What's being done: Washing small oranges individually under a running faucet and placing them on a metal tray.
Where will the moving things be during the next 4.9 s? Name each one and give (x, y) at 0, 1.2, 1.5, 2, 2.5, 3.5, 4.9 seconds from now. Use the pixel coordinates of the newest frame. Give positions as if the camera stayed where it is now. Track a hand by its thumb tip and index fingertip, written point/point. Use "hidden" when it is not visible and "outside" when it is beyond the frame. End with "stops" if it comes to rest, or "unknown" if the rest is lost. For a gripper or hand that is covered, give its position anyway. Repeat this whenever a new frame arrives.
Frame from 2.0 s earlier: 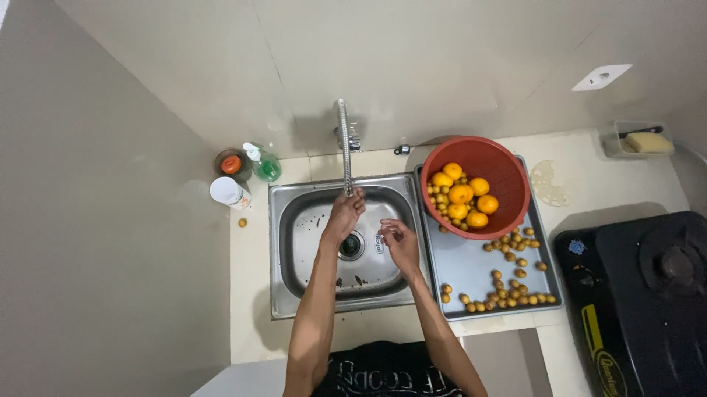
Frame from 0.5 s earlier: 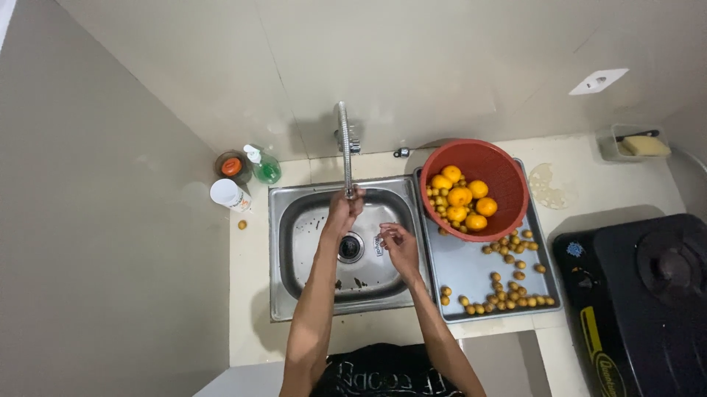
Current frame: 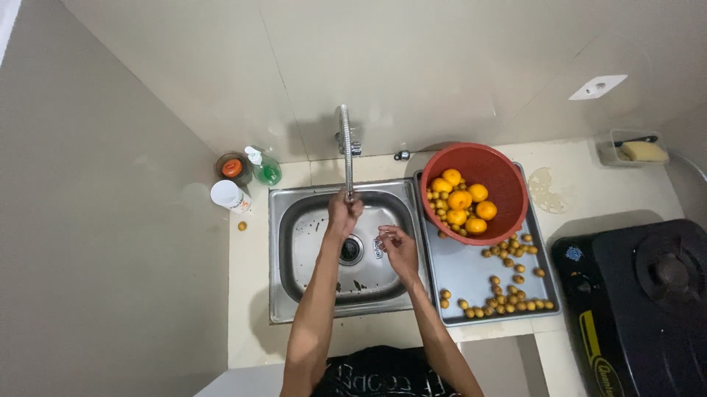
small yellow-orange fruit: (352, 202) (357, 198) (351, 201) (352, 201) (355, 196) (354, 219) hidden
left hand: (349, 188)/(349, 197) (360, 191)/(365, 186) (345, 188)/(347, 196) (353, 194)/(353, 194) (355, 195)/(361, 184) (359, 212)/(363, 223) (431, 278)/(431, 273)
right hand: (381, 234)/(378, 228) (375, 226)/(370, 222) (377, 225)/(373, 222) (377, 225)/(373, 221) (377, 228)/(373, 224) (378, 232)/(373, 228) (482, 259)/(490, 245)

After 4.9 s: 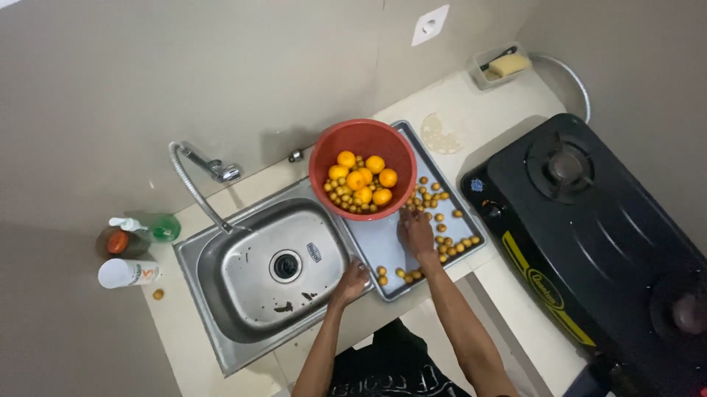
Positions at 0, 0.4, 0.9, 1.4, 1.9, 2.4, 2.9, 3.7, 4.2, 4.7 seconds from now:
small yellow-orange fruit: (409, 214) (374, 239) (242, 235) (236, 236) stops
left hand: (363, 264)/(365, 257) (346, 266)/(340, 261) (283, 292)/(289, 289) (273, 304)/(278, 300) stops
right hand: (401, 226)/(403, 210) (373, 243)/(367, 241) (246, 223)/(251, 225) (240, 215)/(240, 224) (232, 216)/(232, 224) (236, 214)/(238, 224) (233, 215)/(234, 222) (239, 221)/(236, 223) (237, 211)/(240, 226) (234, 214)/(240, 227)

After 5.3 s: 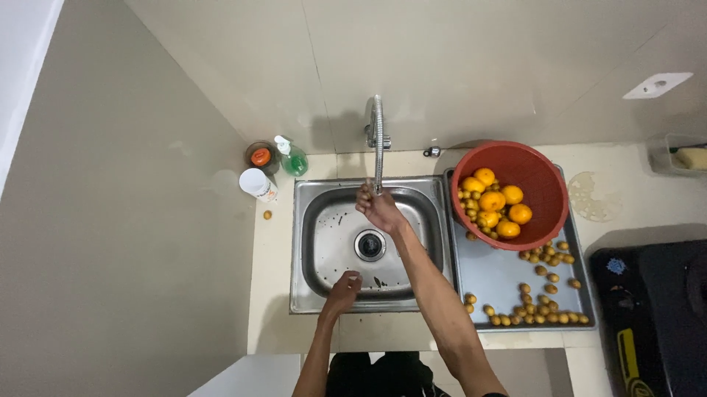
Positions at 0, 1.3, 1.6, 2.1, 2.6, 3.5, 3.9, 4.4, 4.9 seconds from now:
small yellow-orange fruit: (365, 196) (370, 197) (369, 193) (367, 197) (423, 193) hidden hidden hidden hidden
small yellow-orange fruit: (525, 288) (525, 288) (525, 288) (525, 288) (525, 288) (521, 288) (487, 266) (385, 214) (369, 195)
left hand: (359, 277)/(358, 275) (359, 279)/(358, 275) (358, 277)/(357, 274) (359, 278)/(358, 274) (370, 275)/(368, 274) (447, 291)/(440, 288) (437, 290)/(434, 284) (371, 285)/(370, 277) (344, 283)/(343, 278)
right hand: (366, 178)/(366, 190) (373, 181)/(373, 188) (370, 184)/(367, 183) (367, 196)/(365, 191) (419, 198)/(426, 193) (514, 292)/(519, 284) (482, 271)/(484, 260) (385, 209)/(380, 205) (370, 181)/(367, 183)

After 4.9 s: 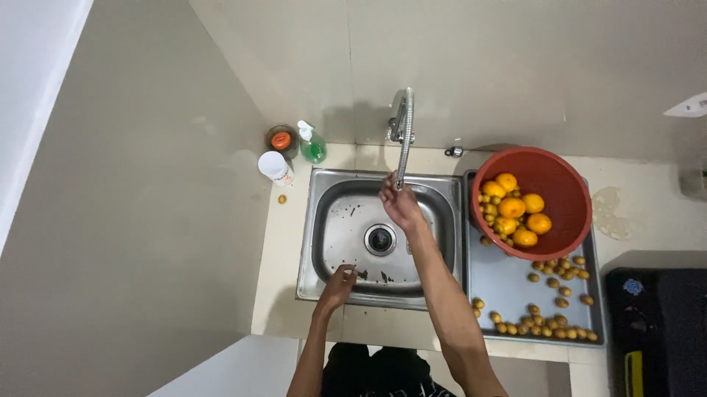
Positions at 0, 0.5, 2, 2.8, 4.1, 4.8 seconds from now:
small yellow-orange fruit: (390, 187) (392, 191) (393, 194) (394, 192) (494, 199) hidden
left hand: (353, 273)/(353, 268) (357, 273)/(357, 265) (356, 269)/(356, 263) (358, 267)/(358, 263) (380, 268)/(377, 264) (412, 276)/(408, 271)
right hand: (391, 174)/(389, 176) (397, 177)/(395, 181) (395, 174)/(397, 189) (400, 176)/(396, 186) (488, 200)/(497, 191) (555, 258)/(561, 254)

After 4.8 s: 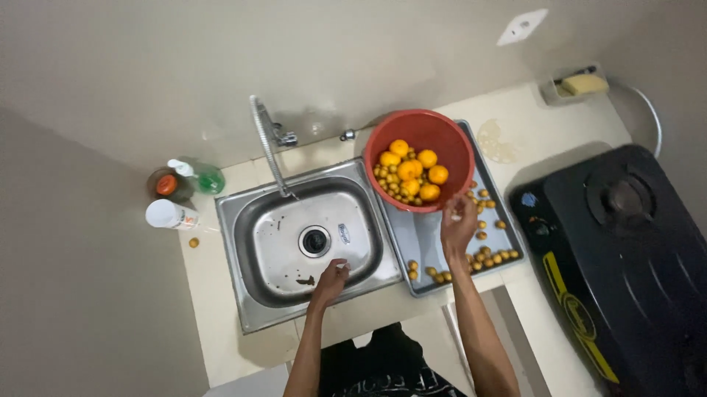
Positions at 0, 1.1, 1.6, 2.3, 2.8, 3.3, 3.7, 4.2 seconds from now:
small yellow-orange fruit: (413, 266) (391, 244) (298, 188) (294, 189) (295, 186) (293, 194) (297, 190) (293, 199)
left hand: (346, 266)/(345, 262) (398, 247)/(398, 244) (296, 185)/(296, 184) (290, 182)/(291, 181) (299, 185)/(293, 181) (284, 182)/(295, 187) (297, 187)/(300, 180) (284, 190)/(299, 195)
right hand: (452, 202)/(456, 197) (423, 269)/(419, 261) (406, 276)/(404, 269) (399, 274)/(393, 265) (396, 271)/(393, 263) (393, 272)/(389, 263) (368, 248)/(364, 242) (286, 206)/(284, 193)

